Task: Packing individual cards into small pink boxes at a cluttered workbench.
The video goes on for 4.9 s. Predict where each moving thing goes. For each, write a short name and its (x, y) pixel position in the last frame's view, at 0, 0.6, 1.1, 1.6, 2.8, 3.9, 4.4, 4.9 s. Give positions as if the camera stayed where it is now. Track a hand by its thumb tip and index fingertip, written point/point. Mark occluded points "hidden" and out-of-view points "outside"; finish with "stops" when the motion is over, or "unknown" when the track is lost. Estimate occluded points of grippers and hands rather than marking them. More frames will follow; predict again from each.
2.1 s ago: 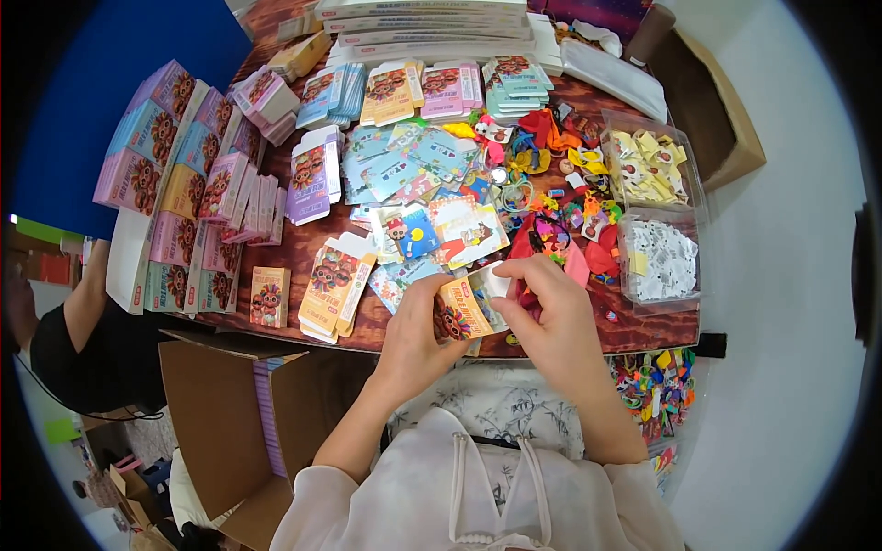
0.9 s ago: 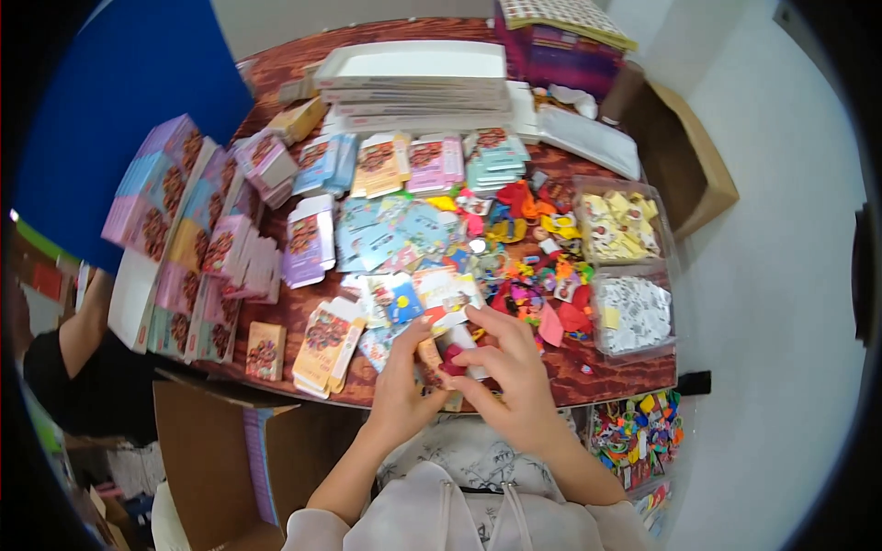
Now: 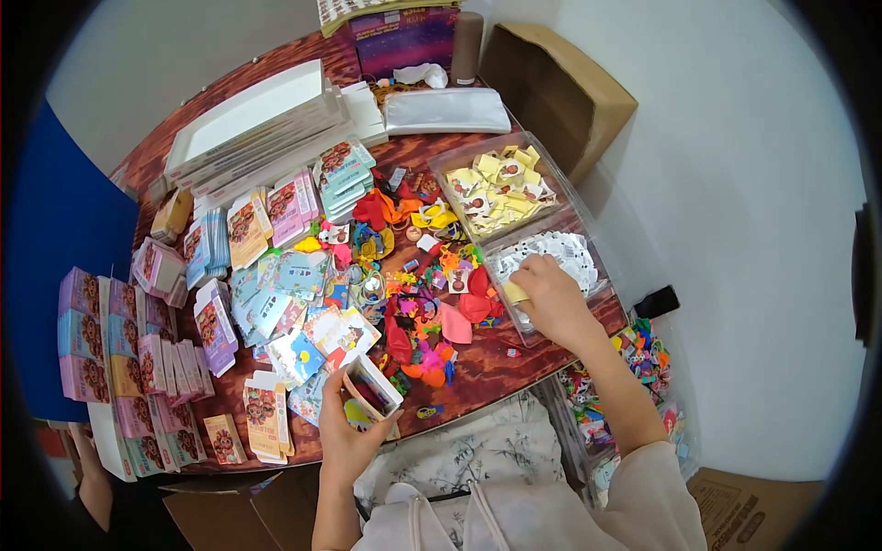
small silver sticker packet: hidden hidden hidden (554, 258) (553, 260) (546, 262) (554, 269) (388, 371)
small yellow sticker packet: (517, 291) (538, 273) hidden hidden hidden hidden hidden hidden
left hand: (397, 413)/(348, 369) (387, 416)/(342, 371) (377, 422)/(336, 374) (379, 424)/(338, 378) (384, 424)/(342, 379) (384, 422)/(341, 376) stops
right hand: (524, 286)/(522, 282) (536, 278)/(545, 279) (552, 260)/(560, 266) (555, 251)/(565, 258) (549, 268)/(549, 261) (543, 264)/(547, 261) (544, 263)/(548, 272) (396, 384)/(403, 379)

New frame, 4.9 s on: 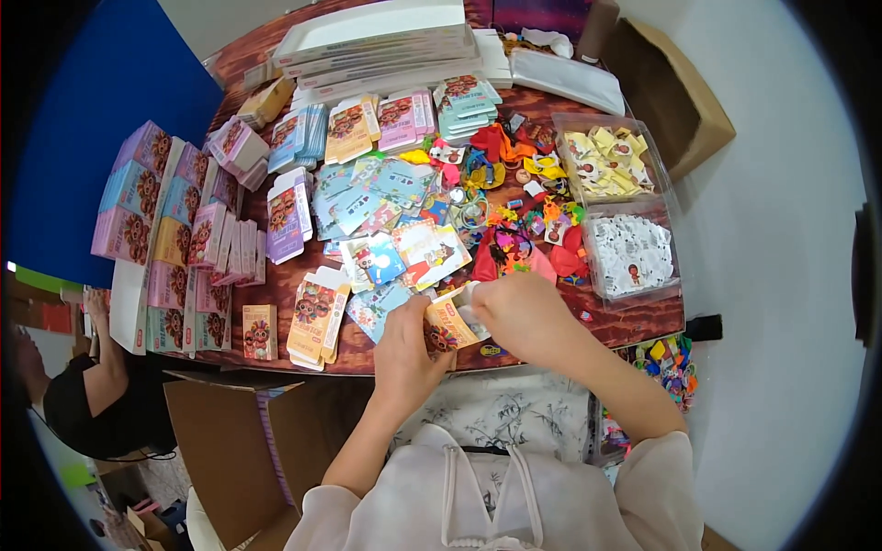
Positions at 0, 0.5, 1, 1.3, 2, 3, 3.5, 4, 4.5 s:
orange printed small box: (452, 321) (434, 320) (437, 316) (440, 320) (463, 335) (473, 357) (470, 362) (439, 378) (258, 328)
left hand: (446, 349)/(426, 298) (452, 337)/(416, 291) (473, 339)/(424, 294) (478, 345)/(426, 297) (459, 340)/(438, 291) (469, 360)/(460, 310) (465, 363)/(454, 309) (447, 360)/(453, 324) (253, 327)/(234, 304)
right hand: (474, 310)/(480, 308) (449, 310)/(449, 298) (470, 326)/(466, 306) (464, 334)/(459, 309) (496, 316)/(502, 298) (492, 338)/(493, 328) (503, 346)/(493, 330) (481, 348)/(472, 334) (435, 358)/(425, 354)

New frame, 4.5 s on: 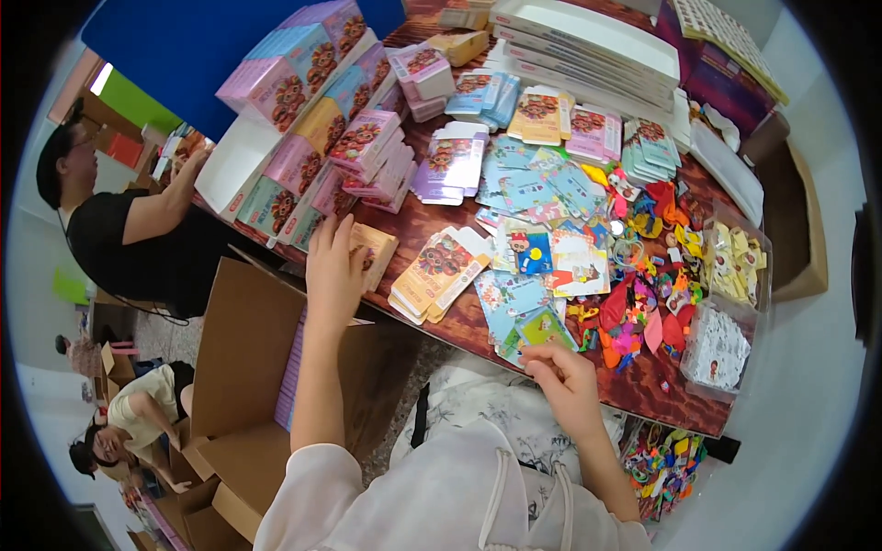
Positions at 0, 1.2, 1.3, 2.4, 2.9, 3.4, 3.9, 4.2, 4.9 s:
orange printed small box: (440, 271) (546, 351) (545, 350) (562, 371) (559, 378) (556, 388) (553, 392) (564, 376) (523, 289)
left hand: (361, 250)/(352, 219) (550, 371)/(565, 348) (552, 373)/(572, 348) (538, 375)/(550, 331) (536, 377)/(549, 337) (536, 394)/(558, 341) (538, 386)/(566, 338) (534, 381)/(563, 326) (529, 341)/(507, 257)
right hand: (534, 363)/(525, 354) (581, 349)/(595, 323) (589, 344)/(609, 315) (589, 359)/(603, 342) (592, 361)/(593, 346) (581, 361)/(583, 355) (575, 388)/(581, 366) (604, 357)/(608, 335) (557, 350)/(556, 336)

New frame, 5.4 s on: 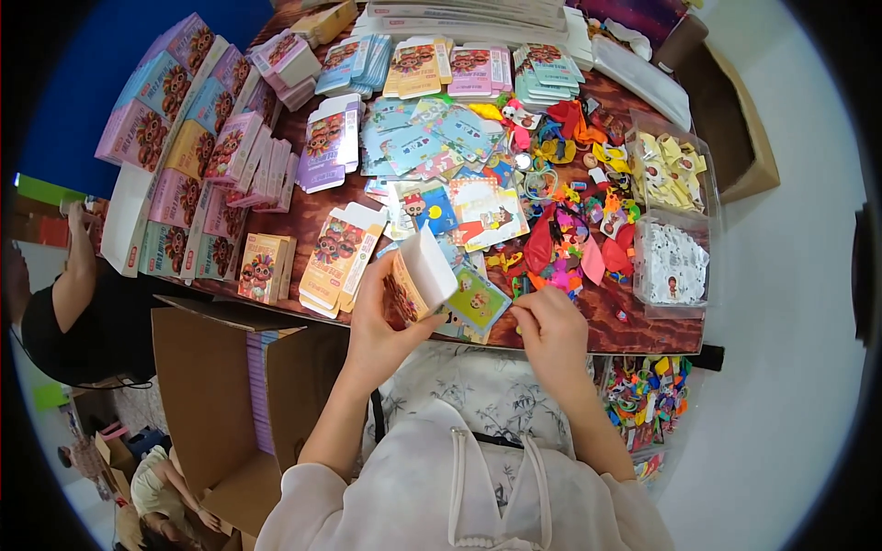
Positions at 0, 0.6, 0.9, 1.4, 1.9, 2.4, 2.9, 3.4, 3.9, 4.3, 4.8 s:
orange printed small box: (415, 284) (424, 304) (422, 305) (432, 315) (438, 306) (437, 295) (449, 301) (473, 319) (472, 308) (477, 307) (479, 304)
green picture card with blue border: (475, 298) (477, 295) (524, 300) (520, 321) (489, 289) (456, 296) (467, 304) (509, 325) hidden hidden hidden
small blue and yellow toy: hidden hidden hidden hidden hidden (525, 334) (524, 332) (529, 323) (507, 315) hidden hidden
left hand: (439, 319)/(402, 254) (428, 332)/(403, 272) (423, 338)/(403, 275) (421, 339)/(423, 280) (447, 332)/(433, 269) (442, 327)/(420, 263) (448, 333)/(432, 269) (464, 344)/(467, 280) (478, 339)/(464, 275) (488, 336)/(473, 270) (484, 333)/(471, 267)
right hand: (522, 309)/(528, 303) (489, 310)/(506, 292) (548, 292)/(553, 280) (523, 296)/(526, 286) (465, 309)/(469, 280) (568, 199)/(580, 200) (521, 344)/(532, 328) (524, 335)/(536, 315) (509, 291)/(508, 280) (506, 304)/(508, 291) (520, 266)/(514, 255)

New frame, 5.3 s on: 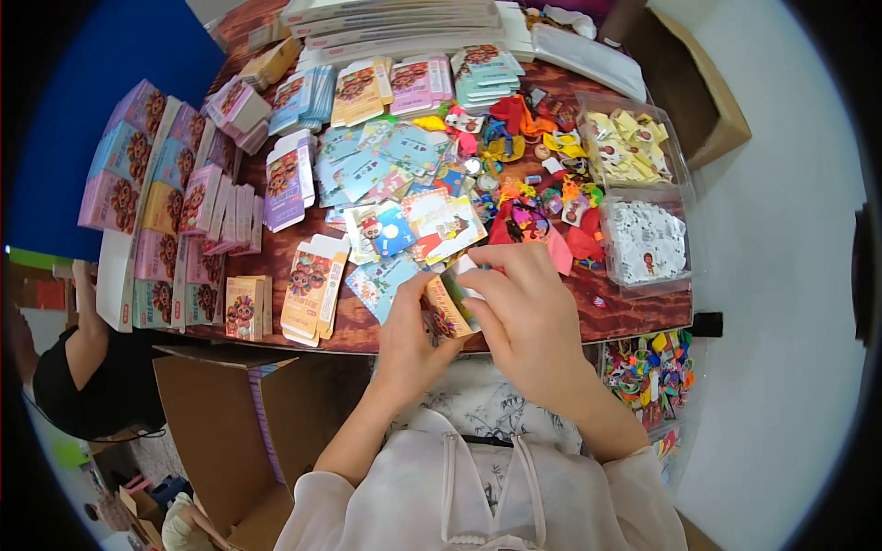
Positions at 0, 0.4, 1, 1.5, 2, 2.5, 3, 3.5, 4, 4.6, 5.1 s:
orange printed small box: (446, 304) (456, 303) (476, 295) (468, 293) (470, 296) (471, 292) (498, 297) (470, 296) (467, 294) (500, 309) (500, 331)
small silver sticker packet: (649, 263) (649, 263) (668, 256) (678, 248) (651, 260) (663, 252) (570, 290) hidden hidden hidden hidden
left hand: (464, 332)/(432, 274) (466, 339)/(439, 279) (481, 334)/(463, 268) (476, 332)/(454, 267) (476, 337)/(457, 271) (477, 333)/(458, 268) (492, 326)/(477, 270) (480, 320)/(451, 264) (489, 321)/(452, 264) (483, 333)/(458, 274) (484, 345)/(480, 297)
right hand: (477, 301)/(472, 279) (659, 251)/(660, 249) (657, 254)/(663, 256) (669, 239)/(668, 228) (640, 270)/(641, 263) (657, 248)/(657, 246) (556, 278)/(558, 262) (496, 295)/(474, 265) (491, 326)/(497, 296) (526, 296)/(536, 264) (527, 316)/(518, 302)

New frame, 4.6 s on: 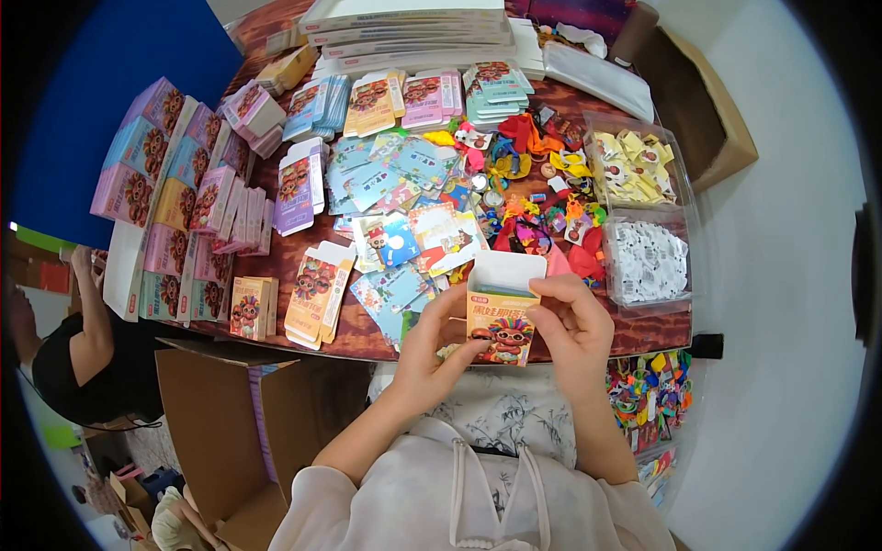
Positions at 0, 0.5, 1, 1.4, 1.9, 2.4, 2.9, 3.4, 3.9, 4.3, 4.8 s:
orange printed small box: (500, 322) (500, 344) (499, 349) (491, 349) (494, 362) (481, 359) (255, 309) stops
green cartoon character card: hidden hidden (417, 329) (417, 329) (417, 329) (417, 329) (432, 336) (428, 338) (435, 339) (427, 336) hidden
left hand: (483, 345)/(462, 286) (483, 357)/(482, 310) (480, 358)/(477, 308) (476, 358)/(472, 303) (484, 362)/(488, 310) (477, 355)/(480, 309) (231, 300)/(224, 275) (344, 291)/(299, 253) (364, 289)/(319, 256) (355, 299)/(304, 258) (369, 311)/(303, 248)
right hand: (527, 311)/(538, 281) (527, 331)/(519, 317) (510, 323)/(513, 320) (510, 333)/(507, 320) (512, 337)/(509, 326) (503, 353)/(496, 327) (480, 334)/(466, 312) (452, 343)/(446, 325) (468, 336)/(460, 322) (446, 341)/(438, 324) (407, 334)/(401, 302)

